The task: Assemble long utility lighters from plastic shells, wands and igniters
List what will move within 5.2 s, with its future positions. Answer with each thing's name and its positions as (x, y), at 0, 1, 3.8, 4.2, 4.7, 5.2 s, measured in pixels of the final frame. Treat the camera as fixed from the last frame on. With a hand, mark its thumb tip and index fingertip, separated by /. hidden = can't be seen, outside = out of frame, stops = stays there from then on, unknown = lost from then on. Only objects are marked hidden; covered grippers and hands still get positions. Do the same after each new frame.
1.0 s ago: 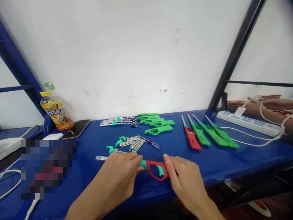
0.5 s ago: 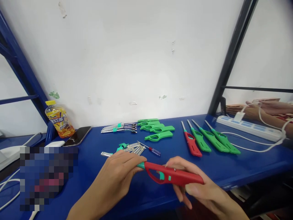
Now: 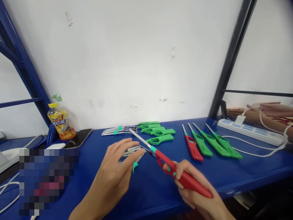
red utility lighter: (169, 166) (171, 163) (140, 180) (137, 180) stops
small screwdriver: (149, 152) (149, 152) (149, 152) (151, 153) (155, 145) (159, 143)
left hand: (129, 157)/(145, 151) (122, 157)/(135, 158) (113, 170)/(122, 170) (115, 170)/(121, 174) (123, 163)/(129, 166) (131, 157)/(139, 160)
right hand: (181, 192)/(179, 181) (181, 185)/(187, 187) (160, 170)/(152, 168) (159, 158)/(158, 154) (163, 143)/(163, 145) (166, 130)/(165, 128)

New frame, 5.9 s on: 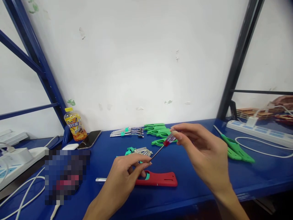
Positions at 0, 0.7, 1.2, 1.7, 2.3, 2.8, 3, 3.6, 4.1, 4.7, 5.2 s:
red utility lighter: (147, 179) (153, 178) (136, 180) (136, 181) (154, 176) (162, 172) stops
small screwdriver: (166, 144) (175, 150) (180, 156) (180, 155) (174, 154) (169, 151) (173, 151) stops
left hand: (147, 161)/(153, 162) (163, 168)/(168, 157) (170, 174)/(177, 167) (167, 172)/(176, 169) (163, 182)/(171, 175) (160, 176)/(167, 170) (161, 175)/(168, 169) stops
right hand: (175, 133)/(174, 131) (177, 136)/(170, 135) (178, 146)/(174, 148) (178, 147)/(174, 149) (168, 145)/(167, 147) (163, 140)/(161, 143) (162, 140)/(170, 143) (166, 141)/(164, 148) (169, 135)/(168, 147) (170, 134)/(169, 143) (167, 139)/(173, 141)

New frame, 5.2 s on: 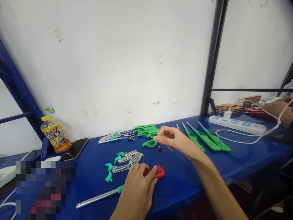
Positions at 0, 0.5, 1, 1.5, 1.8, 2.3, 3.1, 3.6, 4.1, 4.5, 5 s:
right hand: (153, 141)/(160, 141) (153, 139)/(153, 140) (152, 142)/(161, 139) (153, 139)/(156, 141) (153, 143)/(158, 138) (151, 140)/(157, 141) (153, 137)/(155, 142) (153, 139)/(152, 142) (153, 151)/(155, 149) (154, 143)/(152, 149) (156, 142)/(151, 146)

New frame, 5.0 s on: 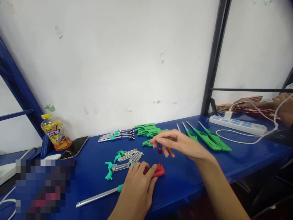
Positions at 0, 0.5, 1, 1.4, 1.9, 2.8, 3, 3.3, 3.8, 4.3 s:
small screwdriver: (160, 152) (160, 152) (159, 153) (159, 153) (160, 150) (160, 151) (160, 149) (158, 150) (159, 150) (158, 139)
right hand: (156, 141)/(151, 145) (153, 149)/(158, 146) (155, 140)/(150, 151) (152, 148)/(158, 148) (152, 141)/(154, 145) (152, 142)/(157, 142) (153, 136)/(151, 142) (154, 136)/(151, 146) (150, 144)/(158, 145) (156, 128)/(158, 133)

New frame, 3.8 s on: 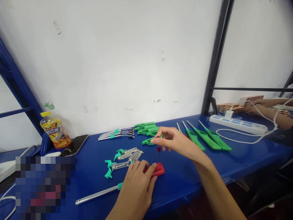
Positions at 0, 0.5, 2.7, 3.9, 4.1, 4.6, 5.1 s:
red utility lighter: (155, 170) (155, 171) (170, 165) (155, 164) (155, 163) (155, 161) (174, 138)
small screwdriver: (159, 149) (158, 138) (153, 153) stops
left hand: (151, 174)/(158, 166) (152, 174)/(158, 164) (158, 187)/(167, 163) (161, 167)/(158, 165) (161, 167)/(160, 163) (153, 166)/(159, 155) (167, 174)/(164, 162)
right hand: (150, 143)/(158, 144) (156, 127)/(158, 132) (157, 130)/(160, 143) (149, 139)/(157, 153) (148, 144)/(154, 153) (149, 135)/(156, 149) (170, 119)/(176, 130)

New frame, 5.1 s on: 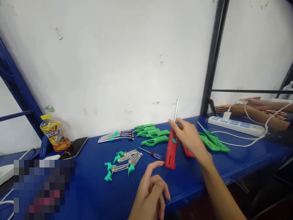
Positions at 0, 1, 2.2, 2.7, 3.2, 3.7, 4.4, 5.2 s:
red utility lighter: (173, 139) (181, 156) (181, 145) stops
green lighter shell half: (155, 141) (155, 141) (153, 143) (151, 152) (154, 150) (163, 144) stops
green lighter shell half: hidden hidden hidden (151, 154) (149, 177) (149, 179) (148, 186) (150, 185)
metal wand with teal collar and wires: hidden hidden hidden hidden (117, 137) (116, 136) (120, 186) (116, 193)
left hand: (166, 176)/(163, 163) (169, 183)/(172, 180) (153, 197)/(166, 190) (139, 173)/(145, 178) (117, 140)/(115, 135) (116, 140)/(116, 134) (120, 190)/(125, 180) unknown
right hand: (169, 121)/(175, 132) (167, 139)/(172, 144) (157, 145)/(155, 139) (156, 156)/(157, 152) (159, 155)/(158, 151) (155, 172)/(153, 166) (157, 189)/(156, 189) (156, 189)/(157, 187)

